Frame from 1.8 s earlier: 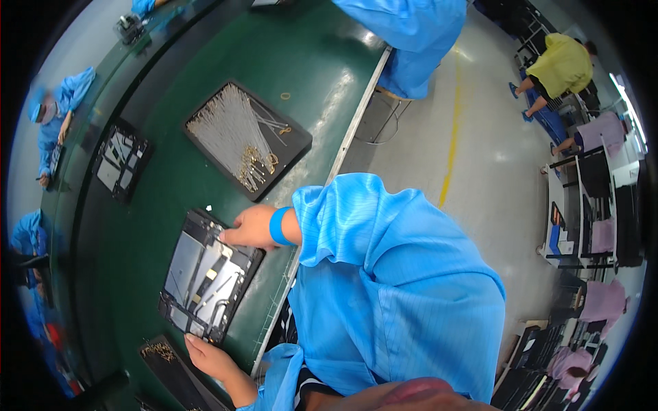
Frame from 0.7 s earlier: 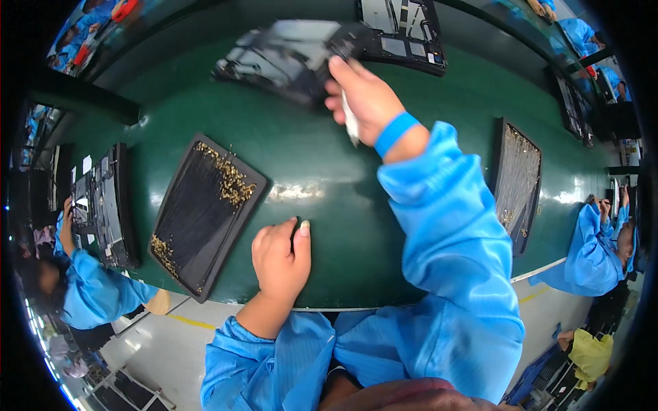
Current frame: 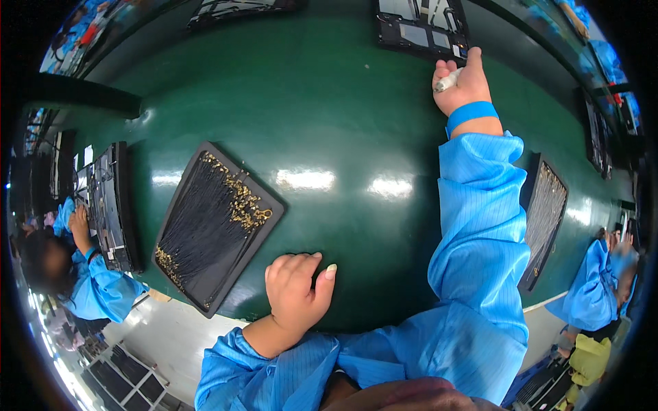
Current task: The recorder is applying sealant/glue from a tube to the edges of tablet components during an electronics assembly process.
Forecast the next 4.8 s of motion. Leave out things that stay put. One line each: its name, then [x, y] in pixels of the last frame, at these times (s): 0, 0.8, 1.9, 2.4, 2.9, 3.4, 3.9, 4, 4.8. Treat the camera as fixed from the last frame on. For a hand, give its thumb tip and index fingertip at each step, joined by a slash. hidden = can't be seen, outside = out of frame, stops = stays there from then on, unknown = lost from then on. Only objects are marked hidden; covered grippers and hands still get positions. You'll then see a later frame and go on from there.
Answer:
open tablet assembly on black foam pad: [422, 23] [397, 218] [507, 215] [439, 222] [397, 255] stops
white tape-wrapped pointed tool: [448, 80] [441, 331] [451, 332] [456, 333] [370, 354] [366, 338] [367, 344] [372, 343] [414, 325]
thin black cable with gold connectors: hidden hidden hidden hidden hidden hidden [244, 261] [270, 277] [289, 335]
left hand: [329, 270]/[318, 256] [326, 208]/[373, 202] [507, 374]/[519, 317] [430, 348]/[446, 296] [337, 269]/[334, 242] [215, 206]/[211, 199] [241, 268]/[235, 265] [258, 285]/[254, 287] [355, 306]/[359, 305]
right hand: [474, 50]/[457, 57] [446, 300]/[428, 295] [497, 292]/[497, 307] [491, 291]/[455, 305] [340, 340]/[335, 326] [333, 323]/[328, 318] [330, 327]/[323, 318] [336, 335]/[327, 314] [418, 298]/[400, 285]

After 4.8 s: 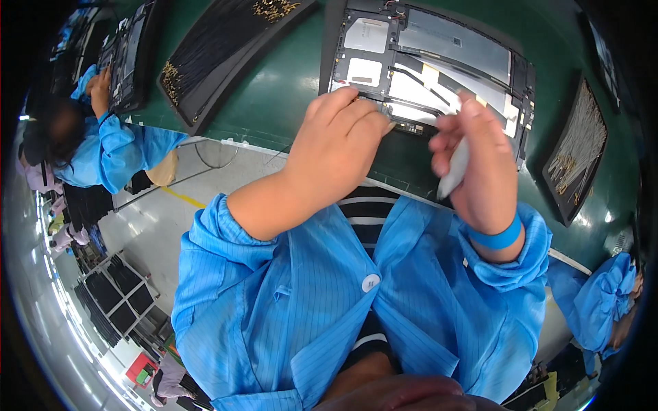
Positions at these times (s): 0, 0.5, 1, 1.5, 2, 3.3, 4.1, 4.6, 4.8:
white tape-wrapped pointed tool: [453, 170] [445, 123] [442, 125] [439, 122] [439, 124] [446, 104] [421, 89] hidden hidden
thin black cable with gold connectors: [283, 152] [286, 143] [287, 135] [287, 123] [285, 122] [367, 133] [371, 130] [351, 122] [422, 39]
left hand: [378, 133]/[385, 122] [377, 131]/[390, 117] [378, 136]/[391, 118] [376, 134]/[389, 118] [376, 135]/[389, 119] [361, 161]/[364, 150] [369, 151]/[370, 140] [338, 125]/[348, 131] [350, 123]/[357, 132]
right hand: [465, 109]/[440, 108] [473, 107]/[477, 81] [459, 117]/[474, 89] [475, 116]/[467, 89] [455, 118]/[451, 96] [477, 56]/[457, 51] [405, 85]/[399, 74] [519, 102]/[519, 91] [579, 179]/[578, 180]

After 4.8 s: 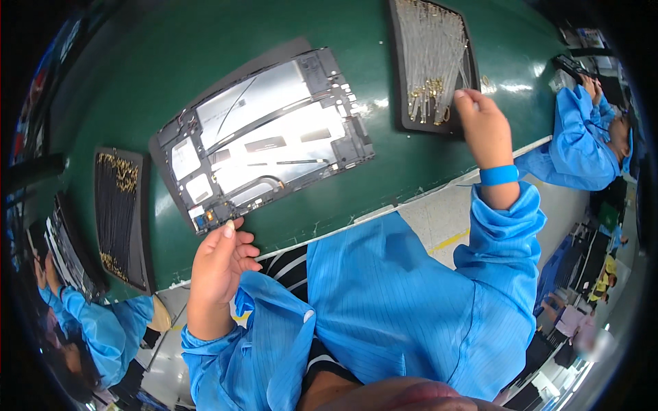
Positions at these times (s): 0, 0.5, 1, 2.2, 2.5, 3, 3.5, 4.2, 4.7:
open tablet assembly on black foam pad: [262, 139] [262, 139] [262, 139] [262, 139] [262, 139] [254, 139] [265, 131] [167, 39] [90, 81]
white tape-wrapped pointed tool: hidden hidden [479, 161] [347, 158] [349, 159] [380, 167] [403, 173] [287, 91] [131, 91]
thin gray cable with gold connectors: hidden [448, 83] hidden [251, 211] [252, 211] [237, 230] [386, 222] hidden hidden
left hand: [227, 224]/[242, 221] [234, 220]/[245, 217] [278, 250]/[263, 221] [300, 194]/[304, 181] [299, 196]/[305, 182] [295, 196]/[300, 178] [186, 198]/[179, 191] [199, 219]/[186, 208] [215, 226]/[194, 211]
right hand: [456, 91]/[460, 89] [443, 92]/[445, 96] [483, 121]/[464, 117] [380, 135]/[360, 114] [383, 134]/[364, 115] [304, 182]/[302, 175] [369, 129]/[376, 116] [230, 6]/[228, 53] [92, 78]/[116, 73]

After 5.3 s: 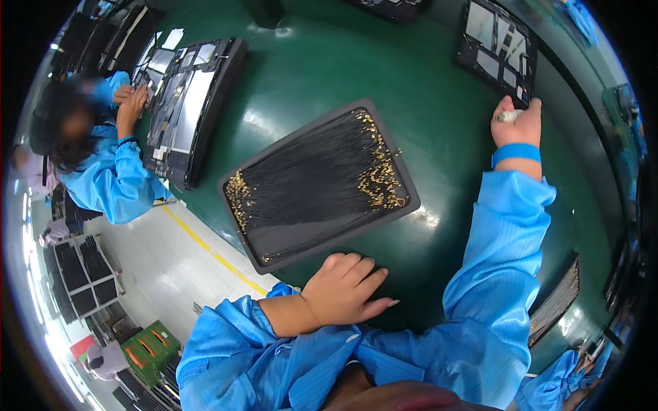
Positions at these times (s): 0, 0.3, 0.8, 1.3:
open tablet assembly on black foam pad: [499, 49] [494, 42] [486, 164] [454, 208]
white tape-wrapped pointed tool: [509, 116] [502, 107] [462, 318] [419, 371]
left hand: [386, 303]/[385, 272] [386, 314]/[385, 283] [397, 268]/[378, 235] [398, 295]/[424, 288]
right hand: [536, 96]/[516, 95] [521, 81]/[509, 87] [490, 286]/[468, 303] [440, 356]/[411, 339]

